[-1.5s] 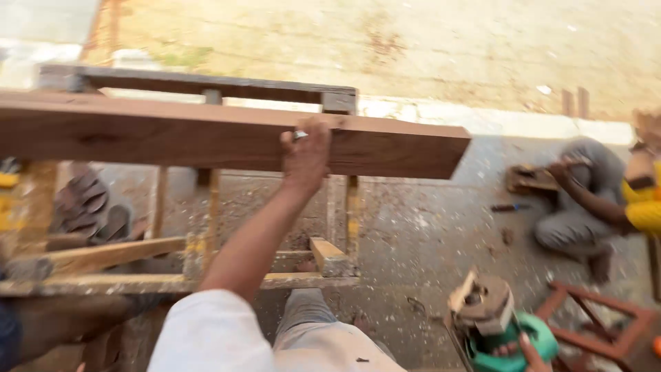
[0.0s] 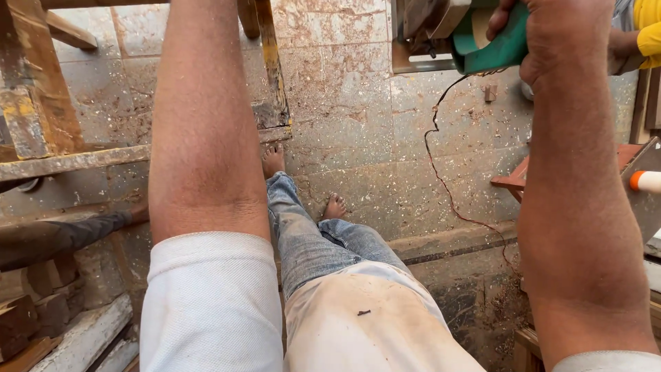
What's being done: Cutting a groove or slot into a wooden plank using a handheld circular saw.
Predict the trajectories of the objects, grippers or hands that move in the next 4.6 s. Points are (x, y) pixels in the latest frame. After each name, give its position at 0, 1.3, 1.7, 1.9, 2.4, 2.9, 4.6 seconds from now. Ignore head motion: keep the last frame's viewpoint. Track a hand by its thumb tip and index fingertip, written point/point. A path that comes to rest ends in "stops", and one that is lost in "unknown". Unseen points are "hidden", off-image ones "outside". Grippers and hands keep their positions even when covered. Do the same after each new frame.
green handheld circular saw: (460, 33) hidden (448, 17) (439, 9) outside outside outside
long brown wooden plank: hidden hidden hidden hidden outside outside (146, 32)

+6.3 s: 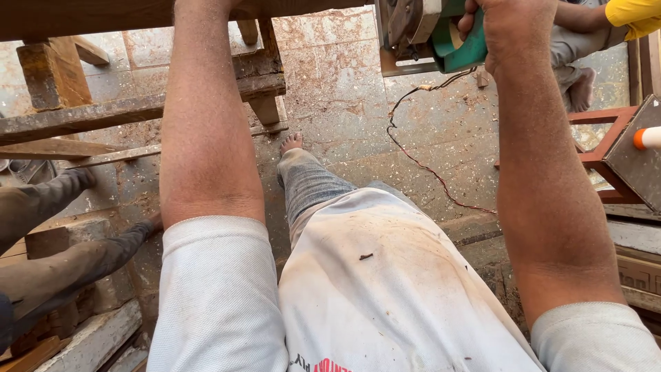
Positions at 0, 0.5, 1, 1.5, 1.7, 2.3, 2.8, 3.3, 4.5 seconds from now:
green handheld circular saw: (432, 34) (427, 29) (433, 6) outside outside outside outside outside outside
long brown wooden plank: hidden hidden hidden outside outside outside outside outside (421, 89)

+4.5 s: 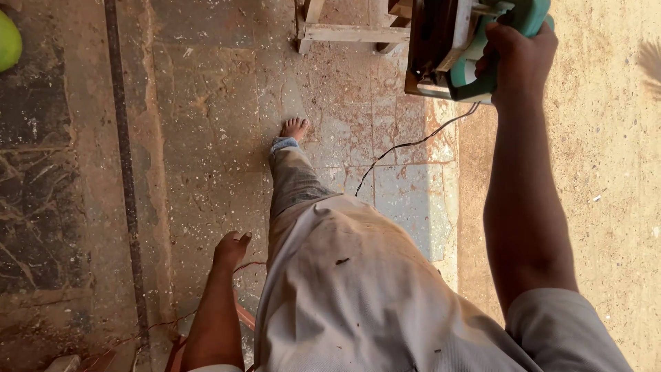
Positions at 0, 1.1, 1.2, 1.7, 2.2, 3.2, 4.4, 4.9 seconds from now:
green handheld circular saw: (470, 46) (454, 44) (456, 39) (460, 34) (467, 40) (482, 60) (464, 74) (472, 65)
left hand: (249, 234)/(235, 233) (255, 234)/(242, 233) (255, 233)/(243, 232) (254, 231)/(242, 230) (251, 227)/(239, 225) stops
right hand: (492, 30)/(498, 28) (484, 17)/(490, 17) (481, 15)/(486, 15) (484, 7)/(491, 9) (484, 30)/(490, 24) (500, 49)/(505, 45) (502, 40)/(504, 55) (520, 20)/(514, 43)

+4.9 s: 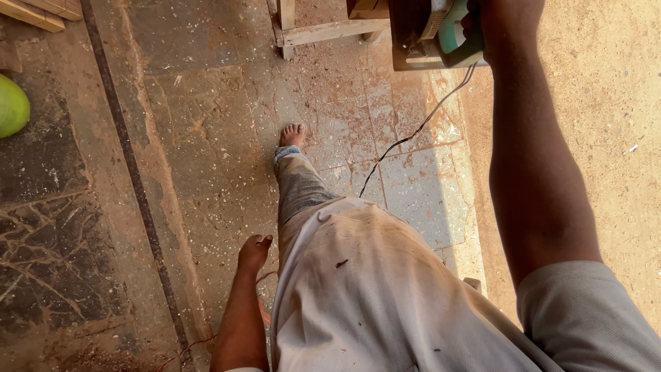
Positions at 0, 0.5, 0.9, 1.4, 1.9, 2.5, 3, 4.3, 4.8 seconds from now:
green handheld circular saw: (439, 31) (438, 28) (488, 90) (570, 170) (596, 171) (591, 166) (573, 153) outside outside
long brown wooden plank: (369, 8) (369, 8) (369, 8) outside outside outside outside outside outside
left hand: (270, 236)/(259, 236) (271, 232)/(260, 232) (287, 133)/(280, 132) (388, 25)/(382, 34) (393, 18)/(414, 18) (321, 59)/(344, 57) (337, 23)/(314, 9) (257, 221)/(246, 225) (256, 216)/(247, 217)
right hand: outside outside (508, 84)/(515, 77) (595, 168)/(601, 165) (621, 178)/(622, 181) (621, 172)/(619, 173) (601, 156)/(601, 156) outside outside

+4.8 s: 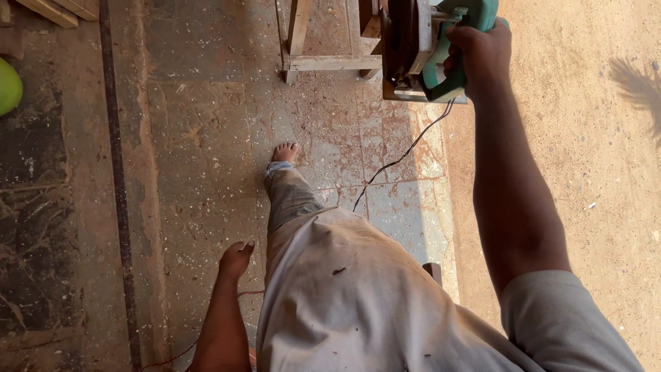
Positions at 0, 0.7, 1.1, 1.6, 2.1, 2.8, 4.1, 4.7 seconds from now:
green handheld circular saw: (436, 48) (437, 46) (436, 38) (442, 48) (481, 94) (459, 53) (461, 46) (459, 68)
right hand: (451, 33)/(457, 33) (449, 34)/(454, 33) (449, 30)/(453, 24) (456, 40)/(459, 34) (497, 84)/(502, 79) (475, 44)/(479, 40) (476, 34)/(480, 29) (471, 61)/(478, 52)

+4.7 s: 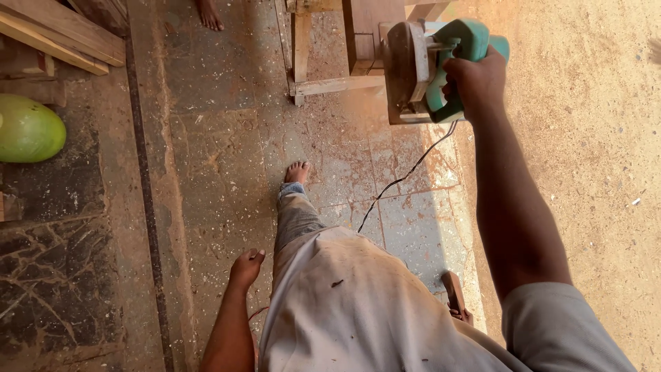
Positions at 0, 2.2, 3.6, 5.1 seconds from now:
green handheld circular saw: (438, 72) (439, 263) (446, 247) (378, 284)
long brown wooden plank: (370, 26) (370, 26) (370, 26) outside
left hand: (264, 250)/(256, 250) (257, 270)/(246, 270) (248, 282)/(234, 278) (345, 4)/(366, 2)
right hand: (448, 65)/(455, 55) (464, 256)/(463, 259) (472, 239)/(469, 239) (392, 306)/(388, 309)

